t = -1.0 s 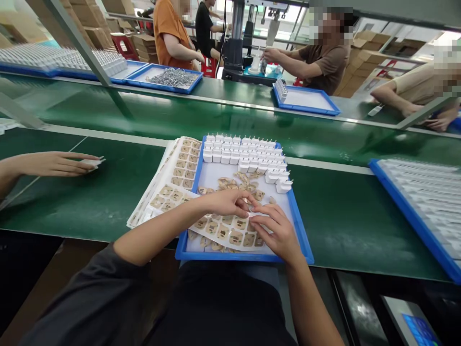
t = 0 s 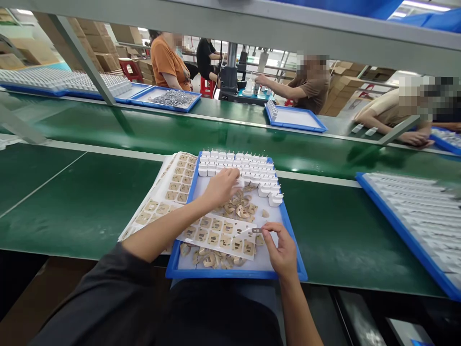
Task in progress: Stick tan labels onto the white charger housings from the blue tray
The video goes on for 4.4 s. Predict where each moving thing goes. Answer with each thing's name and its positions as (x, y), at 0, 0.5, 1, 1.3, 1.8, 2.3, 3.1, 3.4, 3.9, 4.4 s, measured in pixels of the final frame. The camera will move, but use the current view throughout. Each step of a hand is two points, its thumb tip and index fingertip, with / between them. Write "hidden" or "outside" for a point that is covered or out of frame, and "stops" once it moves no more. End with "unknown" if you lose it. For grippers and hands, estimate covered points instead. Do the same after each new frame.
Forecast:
white charger housing: (238, 181) (232, 233) (228, 232) (225, 234) (224, 234) (223, 233) (221, 231) (221, 230) (221, 230) (223, 235)
tan label: (256, 231) (248, 233) (238, 236) (231, 238) (228, 236) (226, 236) stops
left hand: (237, 188)/(237, 181) (227, 236)/(230, 226) (225, 241)/(228, 221) (226, 243)/(225, 226) (227, 243)/(224, 226) (226, 242)/(224, 227) (223, 240)/(218, 232) (224, 242)/(219, 235) (224, 242)/(220, 239) (226, 245)/(220, 233)
right hand: (265, 230)/(263, 229) (241, 255)/(241, 257) (238, 242)/(237, 244) (239, 230)/(239, 231) (236, 229)/(236, 230) (233, 229)/(234, 230) (232, 230)/(226, 225) (227, 233)/(226, 229) (229, 234)/(227, 231) (231, 235)/(226, 234)

